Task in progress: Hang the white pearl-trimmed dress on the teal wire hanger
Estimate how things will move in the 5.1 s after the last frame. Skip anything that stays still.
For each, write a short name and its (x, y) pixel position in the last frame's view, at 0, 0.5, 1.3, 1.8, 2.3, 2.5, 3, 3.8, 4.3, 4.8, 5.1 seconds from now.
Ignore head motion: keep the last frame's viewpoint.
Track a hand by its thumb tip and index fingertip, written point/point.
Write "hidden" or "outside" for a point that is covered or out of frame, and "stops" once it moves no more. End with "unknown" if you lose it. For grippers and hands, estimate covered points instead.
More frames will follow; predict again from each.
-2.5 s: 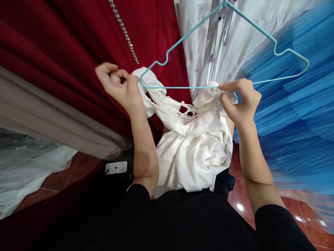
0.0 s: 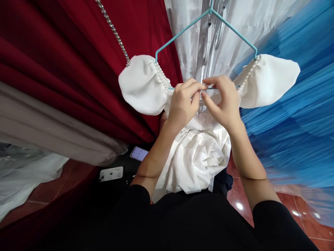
white pearl-trimmed dress: (197, 138) (191, 138) (197, 141) (202, 138) (200, 139) (199, 140) (198, 142) (191, 141) (197, 139) (197, 135) (197, 136)
left hand: (197, 92)/(207, 95) (152, 67)/(154, 57) (196, 95)/(202, 94) (191, 92)/(197, 93) (188, 92)/(194, 92) (191, 92)/(197, 91) (189, 104)/(194, 100) (162, 51)/(154, 47) (200, 90)/(210, 93) (194, 92)/(204, 94) (193, 93)/(203, 95)
right hand: (204, 93)/(202, 87) (206, 93)/(199, 90) (207, 96)/(198, 91) (245, 69)/(250, 62) (279, 77)/(280, 72) (238, 103)/(237, 101) (213, 94)/(208, 92) (217, 94)/(212, 93) (218, 101)/(217, 100) (292, 66)/(300, 67) (262, 58)/(268, 56)

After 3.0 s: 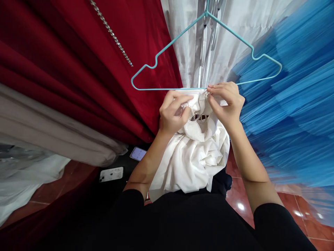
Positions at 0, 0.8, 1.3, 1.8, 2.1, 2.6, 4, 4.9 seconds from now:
white pearl-trimmed dress: (196, 142) (188, 141) (194, 139) (195, 135) (195, 136) (195, 138) (190, 136) (196, 139)
left hand: (186, 105)/(191, 100) (157, 52)/(150, 49) (197, 91)/(206, 93) (191, 93)/(201, 94) (189, 93)/(199, 95) (190, 92)/(199, 94) (134, 73)/(131, 67) (183, 93)/(187, 91)
right hand: (209, 94)/(205, 92) (213, 94)/(208, 93) (214, 101)/(213, 100) (287, 65)/(295, 66) (257, 58)/(262, 56) (208, 93)/(204, 89) (207, 95)/(200, 87) (232, 77)/(241, 63)

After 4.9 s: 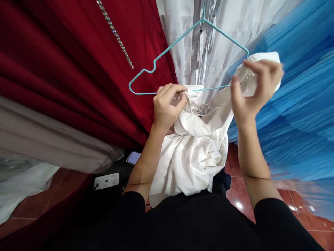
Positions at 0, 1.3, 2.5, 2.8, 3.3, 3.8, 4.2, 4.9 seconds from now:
white pearl-trimmed dress: (196, 141) (193, 141) (187, 143) (188, 143) (192, 141) (197, 138) (195, 138) (189, 138)
left hand: (182, 95)/(186, 93) (183, 98)/(186, 98) (136, 58)/(125, 61) (179, 71)/(175, 57) (187, 96)/(201, 97) (190, 97)/(202, 97) (189, 96)/(201, 97) (139, 76)/(146, 61)
right hand: (230, 80)/(238, 67) (249, 95)/(251, 93) (213, 104)/(216, 105) (211, 103)/(214, 105) (249, 97)/(253, 99) unknown

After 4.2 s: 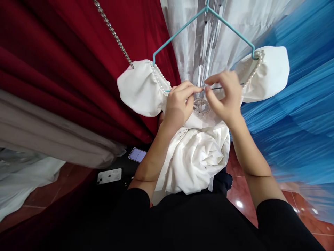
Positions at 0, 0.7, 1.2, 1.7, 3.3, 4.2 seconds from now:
white pearl-trimmed dress: (196, 137) (191, 137) (192, 137) (192, 139) (195, 142) (186, 140)
left hand: (191, 94)/(203, 95) (140, 72)/(146, 56) (123, 65)/(128, 55) (160, 98)/(162, 96) (180, 92)/(185, 91) (119, 61)/(113, 69)
right hand: (210, 89)/(207, 89) (207, 91)/(200, 92) (209, 92)/(201, 91) (204, 94)/(195, 89) (232, 106)/(229, 104) (216, 94)/(213, 94)

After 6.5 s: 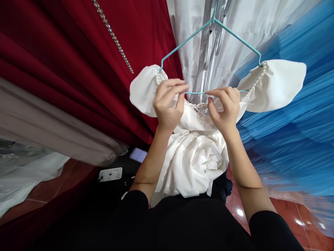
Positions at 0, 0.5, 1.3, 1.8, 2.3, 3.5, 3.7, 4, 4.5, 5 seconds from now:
white pearl-trimmed dress: (196, 141) (192, 139) (198, 144) (199, 142) (199, 142) (192, 145) (189, 144) (187, 144) (193, 143) (196, 139)
teal wire hanger: (212, 63) (210, 62) (209, 64) (208, 63) (205, 62) (215, 63) (214, 63) (215, 63) (216, 64) (212, 63)
left hand: (182, 88)/(189, 86) (124, 51)/(113, 44) (188, 96)/(193, 94) (186, 99)/(192, 98) (182, 96)/(190, 96) (155, 108)/(152, 100) (127, 87)/(117, 82) (149, 51)/(131, 41) (200, 96)/(209, 98) (195, 97)/(205, 99)
right hand: (210, 99)/(205, 94) (211, 99)/(204, 93) (214, 101)/(209, 94) (260, 71)/(261, 62) (276, 61)/(273, 59) (216, 97)/(210, 95) (217, 98)/(210, 96) (217, 98)/(211, 97) (218, 100)/(212, 98) (291, 83)/(311, 76)

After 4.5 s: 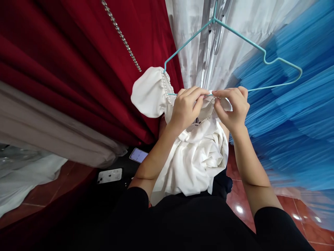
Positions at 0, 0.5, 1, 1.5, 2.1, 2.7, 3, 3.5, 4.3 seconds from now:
teal wire hanger: (216, 63) (212, 62) (208, 63) (209, 64) (210, 62) (207, 62) (204, 61) (210, 62) (202, 60)
left hand: (200, 95)/(209, 96) (195, 96)/(205, 98) (193, 96)/(204, 97) (193, 97)/(205, 97) (177, 79)/(171, 69) (128, 75)/(126, 72) (177, 105)/(181, 104) (188, 98)/(194, 95) (182, 96)/(185, 95)
right hand: (218, 98)/(213, 97) (289, 81)/(308, 74) (286, 62)/(301, 44) (266, 60)/(265, 52) (207, 98)/(203, 87) (211, 99)/(200, 92) (208, 99)/(197, 91) (228, 90)/(225, 80) (263, 88)/(262, 86)

